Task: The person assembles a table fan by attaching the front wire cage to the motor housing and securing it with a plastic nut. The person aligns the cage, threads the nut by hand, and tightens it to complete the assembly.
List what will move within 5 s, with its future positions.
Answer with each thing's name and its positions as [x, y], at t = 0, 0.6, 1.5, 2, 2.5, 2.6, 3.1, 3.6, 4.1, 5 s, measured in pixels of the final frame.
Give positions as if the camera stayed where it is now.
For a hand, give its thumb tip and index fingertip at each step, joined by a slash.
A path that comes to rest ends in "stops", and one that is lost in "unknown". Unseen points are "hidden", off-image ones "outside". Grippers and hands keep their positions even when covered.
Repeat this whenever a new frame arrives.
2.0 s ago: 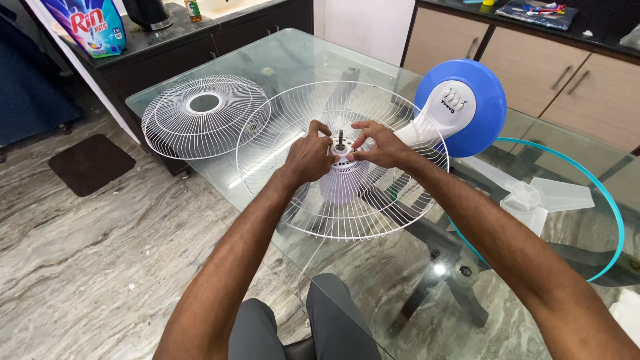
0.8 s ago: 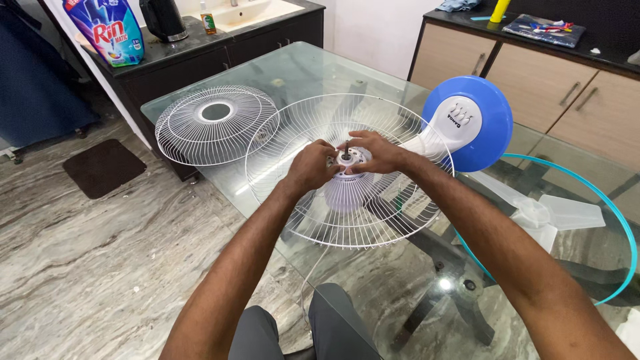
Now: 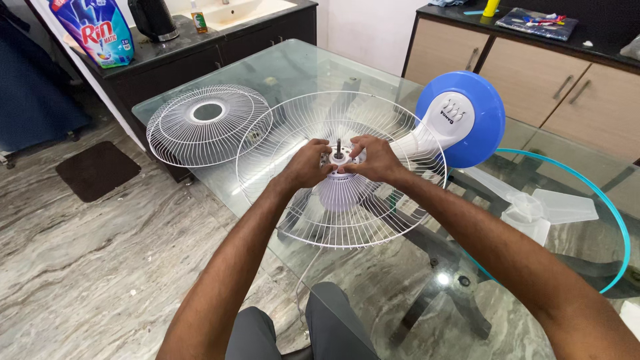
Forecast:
left hand: [334, 169]/[330, 152] [334, 170]/[330, 158] [330, 169]/[332, 154] [329, 174]/[329, 151] [341, 187]/[320, 154] [342, 187]/[321, 154] [312, 182]/[283, 142] [263, 163]/[258, 167] [269, 167]/[259, 178] [322, 175]/[315, 149]
right hand: [342, 173]/[355, 161] [343, 172]/[356, 161] [343, 172]/[358, 161] [342, 183]/[351, 152] [351, 196]/[366, 150] [351, 196]/[366, 150] [350, 231]/[348, 192] [374, 229]/[352, 223] [381, 235]/[361, 225] [354, 196]/[366, 162]

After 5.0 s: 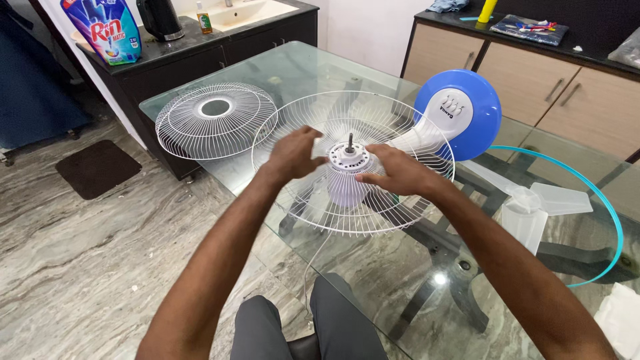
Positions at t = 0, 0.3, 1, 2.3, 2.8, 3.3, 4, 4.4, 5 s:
left hand: [326, 162]/[319, 138] [341, 160]/[343, 145] [340, 161]/[341, 147] [340, 160]/[334, 146] [337, 170]/[331, 139] [332, 171]/[327, 142] [338, 164]/[342, 142] stops
right hand: [357, 180]/[368, 149] [347, 185]/[362, 151] [346, 186]/[357, 158] [337, 182]/[348, 159] [375, 196]/[374, 157] [372, 167]/[379, 138] [359, 156]/[357, 144] stops

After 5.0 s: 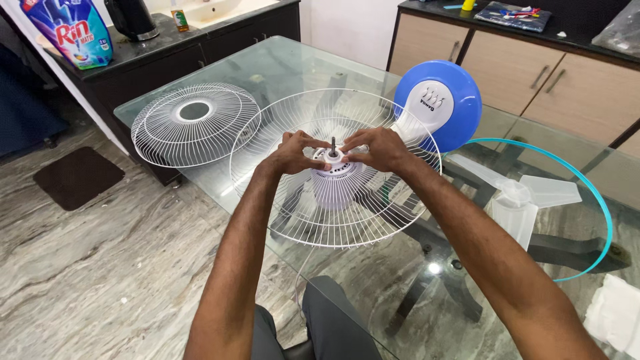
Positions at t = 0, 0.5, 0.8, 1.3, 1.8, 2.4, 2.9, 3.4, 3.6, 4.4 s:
left hand: [328, 174]/[328, 148] [328, 176]/[328, 151] [329, 174]/[328, 149] [328, 174]/[328, 148] [330, 175]/[324, 150] [328, 171]/[327, 150] [330, 171]/[324, 151] [334, 173]/[319, 157] [336, 173]/[317, 160] [344, 167]/[321, 160]
right hand: [345, 163]/[344, 151] [348, 162]/[347, 151] [347, 162]/[345, 150] [347, 160]/[346, 151] [347, 158]/[347, 149] [349, 158]/[346, 149] [349, 156]/[349, 149] [346, 155]/[347, 148] [345, 153]/[346, 146] [341, 150]/[346, 149]

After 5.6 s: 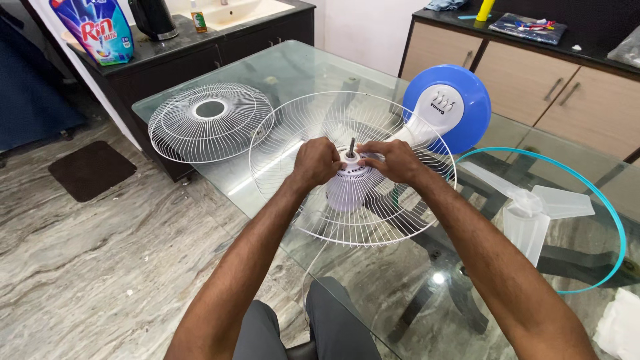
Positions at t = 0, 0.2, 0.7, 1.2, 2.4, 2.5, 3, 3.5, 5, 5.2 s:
left hand: [343, 169]/[336, 166] [339, 168]/[336, 166] [339, 168]/[347, 148] [343, 170]/[345, 148] [364, 174]/[340, 156] [355, 178]/[337, 147] [342, 176]/[341, 153] [354, 174]/[330, 166] [341, 186]/[336, 157] [342, 184]/[336, 159]
right hand: [361, 166]/[358, 153] [363, 163]/[356, 152] [362, 162]/[355, 148] [363, 159]/[355, 147] [365, 152]/[365, 148] [363, 158]/[363, 148] [362, 164]/[361, 151] [361, 163]/[360, 147] [364, 155]/[361, 152] [365, 154]/[362, 150]

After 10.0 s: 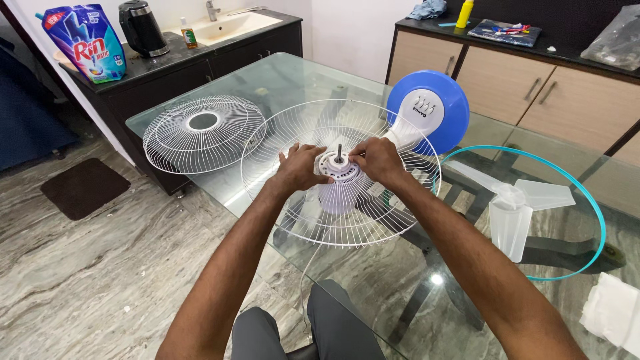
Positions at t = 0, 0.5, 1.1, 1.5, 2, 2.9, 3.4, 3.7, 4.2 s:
right hand: [351, 160]/[352, 156] [352, 168]/[353, 159] [352, 161]/[353, 156] [349, 173]/[353, 156] [352, 160]/[352, 155] [352, 164]/[351, 157] [341, 165]/[353, 146] [340, 173]/[351, 150] [352, 164]/[355, 151]

